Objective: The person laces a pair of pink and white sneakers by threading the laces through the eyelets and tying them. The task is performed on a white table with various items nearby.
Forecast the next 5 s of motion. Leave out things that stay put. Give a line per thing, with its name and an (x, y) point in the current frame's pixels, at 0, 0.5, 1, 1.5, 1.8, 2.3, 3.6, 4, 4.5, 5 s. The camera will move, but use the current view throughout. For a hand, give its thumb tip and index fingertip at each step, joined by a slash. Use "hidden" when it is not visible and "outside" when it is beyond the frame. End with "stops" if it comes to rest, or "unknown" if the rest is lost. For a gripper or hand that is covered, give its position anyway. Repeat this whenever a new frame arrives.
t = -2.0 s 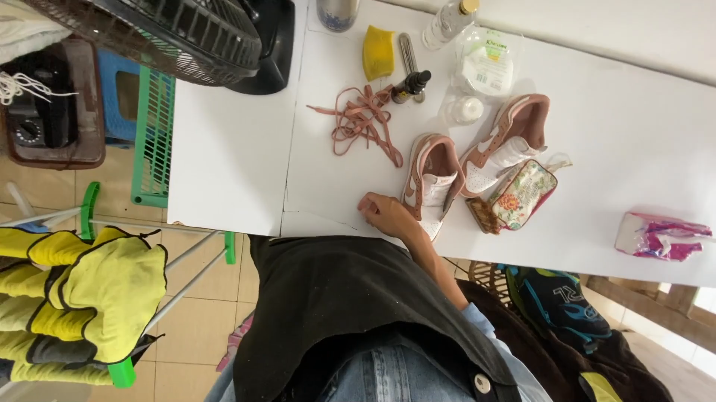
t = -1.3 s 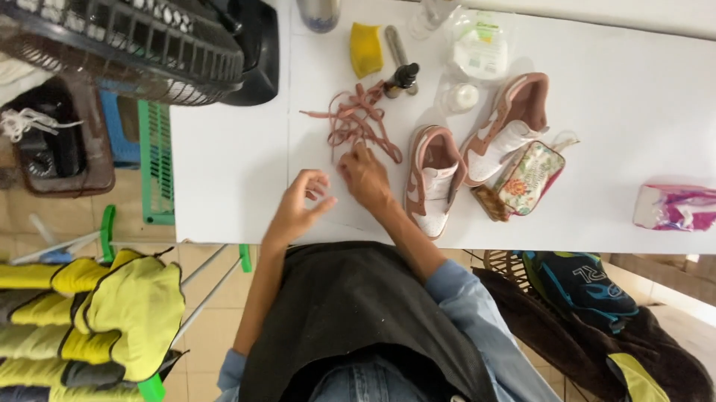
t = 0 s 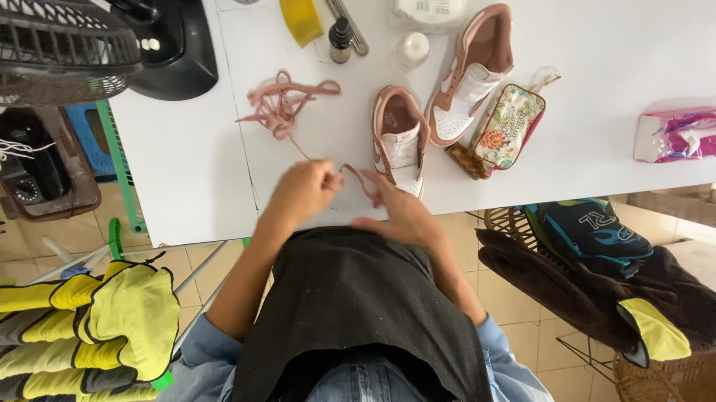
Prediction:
pink shoelace: (341, 169) (385, 167) (414, 167) (407, 170) (430, 191) (424, 201) (406, 214) (358, 183) (424, 187) (428, 187)
pink shoelace: (282, 105) (306, 119) (357, 153) stops
left hand: (333, 183)/(329, 187) (309, 169)/(298, 172) (418, 209)/(404, 221) (309, 170)/(303, 190) (387, 197)/(383, 161) (444, 231)/(436, 169) (401, 210)/(395, 221) (259, 164)/(263, 168) (428, 191)/(413, 201) (414, 169)/(415, 171)
right hand: (354, 225)/(365, 187) (469, 176)/(473, 190) (395, 224)/(391, 191) (485, 160)/(500, 179) (423, 209)/(416, 200) (428, 210)/(426, 204) (414, 215)/(418, 231) (444, 203)/(447, 219) (432, 188)/(431, 187) (440, 178)/(444, 174)

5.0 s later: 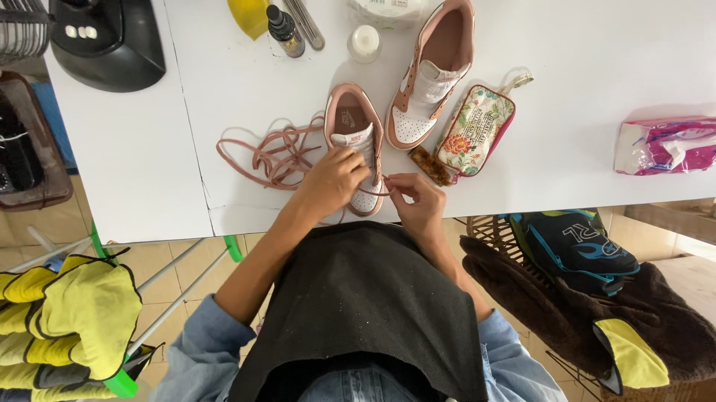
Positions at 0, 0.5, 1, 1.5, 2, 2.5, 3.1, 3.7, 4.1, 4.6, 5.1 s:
pink and white sneaker: (355, 143) (354, 141) (356, 141) (357, 146) (357, 149) (354, 140) (347, 132) (341, 134) stops
pink shoelace: (375, 193) (375, 195) (373, 191) (359, 185) (346, 188) (357, 196) (331, 183) (316, 144) (326, 174) (330, 185) (329, 185)
left hand: (364, 174)/(366, 176) (368, 182)/(370, 173) (366, 177)/(368, 180) (348, 159)/(355, 165) (347, 142)/(347, 135) (365, 179)/(358, 184) (339, 145)/(331, 146) (248, 73)/(246, 78) (336, 203)/(326, 189) (292, 189)/(294, 205) (292, 189)/(287, 208)
right hand: (387, 184)/(390, 180) (381, 182)/(388, 183) (376, 184)/(379, 179) (372, 185)/(375, 176) (373, 185)/(385, 174) (374, 183)/(381, 171) (354, 178)/(362, 157) (365, 175)/(361, 157) (338, 187)/(333, 183) (355, 185)/(355, 190) (331, 189)/(333, 188)

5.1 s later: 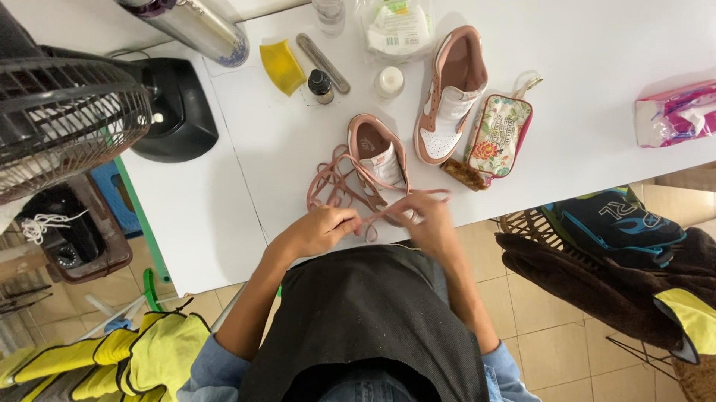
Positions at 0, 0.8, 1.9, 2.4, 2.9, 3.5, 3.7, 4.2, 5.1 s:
pink shoelace: (386, 210) (388, 204) (421, 194) (431, 194) (437, 196) (436, 194) (436, 193) (432, 192) (424, 184)
left hand: (357, 220)/(354, 237) (371, 219)/(369, 235) (389, 225)/(379, 235) (377, 196)/(387, 196) (380, 212)/(381, 207) (381, 216)/(381, 206) (382, 216)/(381, 207) (377, 209)/(380, 206) (377, 178)/(375, 180)
right hand: (387, 213)/(388, 212) (378, 203)/(375, 192) (376, 222)/(376, 207) (390, 219)/(394, 217) (393, 221)/(395, 219) (385, 221)/(388, 220) (384, 220)/(386, 218) (385, 215)/(393, 203) (382, 212)/(391, 207)

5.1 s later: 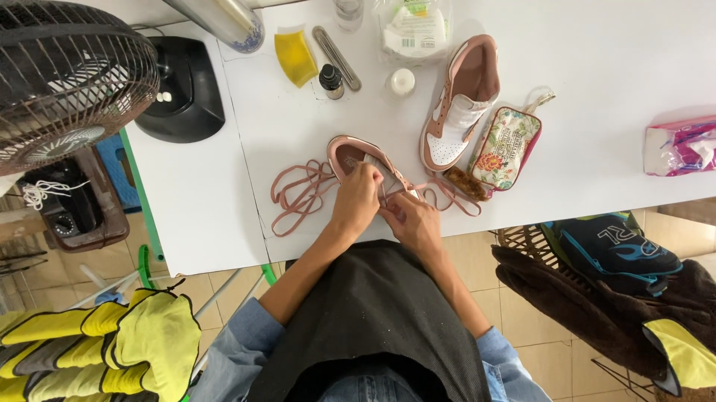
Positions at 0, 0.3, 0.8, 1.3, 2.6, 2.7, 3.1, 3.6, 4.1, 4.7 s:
pink and white sneaker: (374, 173) (368, 171) (367, 165) (366, 167) (358, 172) stops
pink shoelace: (425, 190) (424, 188) (426, 190) (377, 181) (321, 201) (319, 202) (332, 201) (335, 208) (335, 200) (333, 199)
left hand: (379, 179)/(377, 181) (302, 118)/(296, 120) (386, 191)/(374, 192) (345, 161)/(342, 167) (309, 203)/(301, 194) (317, 202)/(308, 192) (333, 210)/(325, 195) (335, 217)/(329, 203) (335, 202)/(331, 198) (335, 199)/(332, 193)
right hand: (381, 213)/(390, 209) (376, 211)/(387, 207) (374, 205)/(378, 204) (372, 206)/(375, 202) (335, 196)/(334, 198) (327, 205)/(321, 204) (333, 205)/(331, 199) (335, 212)/(332, 213) (327, 214)/(331, 203) (334, 207)/(330, 205)

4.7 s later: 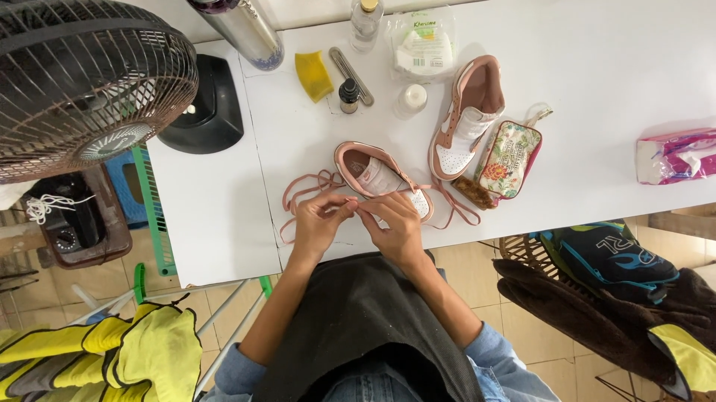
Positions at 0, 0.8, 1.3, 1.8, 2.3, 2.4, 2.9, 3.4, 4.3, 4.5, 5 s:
pink shoelace: (357, 201) (365, 197) (318, 177) (381, 205) (420, 197) (414, 194) (407, 192) (400, 188) (309, 196) (304, 203) (277, 218)
left hand: (358, 201)/(355, 196) (340, 195)/(331, 200) (260, 155)/(251, 166) (317, 218)/(305, 205) (357, 206)/(355, 189) (359, 211)/(359, 201) (369, 205)/(369, 195) (363, 194)/(346, 210) (243, 193)/(242, 210) (301, 217)/(293, 194) (393, 191)/(393, 190)
right hand: (359, 207)/(356, 205) (391, 221)/(406, 177) (389, 225)/(405, 182) (432, 236)/(432, 231) (474, 201)/(469, 207) (439, 210)/(438, 219) (453, 192)/(445, 195) (428, 199)/(433, 186) (415, 194)/(427, 185) (417, 187)/(421, 189) (405, 188)/(405, 183)

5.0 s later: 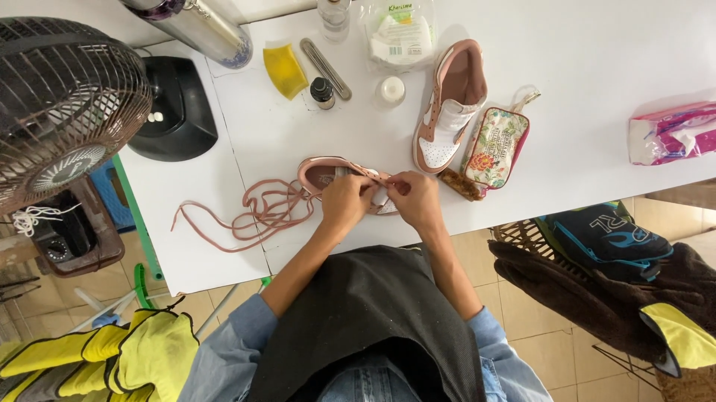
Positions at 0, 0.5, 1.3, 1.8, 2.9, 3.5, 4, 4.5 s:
pink and white sneaker: (351, 183) (352, 179) (355, 182) (354, 183) (345, 207) (361, 199) (362, 195) (364, 202)
pink shoelace: (257, 227) (257, 223) (259, 223) (258, 223) (271, 239) (271, 239) (307, 238) (323, 243)
left hand: (375, 192)/(375, 191) (378, 192)/(374, 192) (368, 202)/(361, 206) (366, 193)/(362, 191) (338, 230)/(315, 199) (352, 214)/(335, 183) (363, 256)/(358, 271) (360, 257)/(353, 249)
right hand: (388, 188)/(388, 182) (392, 183)/(388, 177) (386, 209)/(387, 183) (384, 213)/(391, 194) (350, 209)/(345, 192) (373, 187)/(364, 186) (368, 249)/(363, 229) (377, 253)/(383, 252)

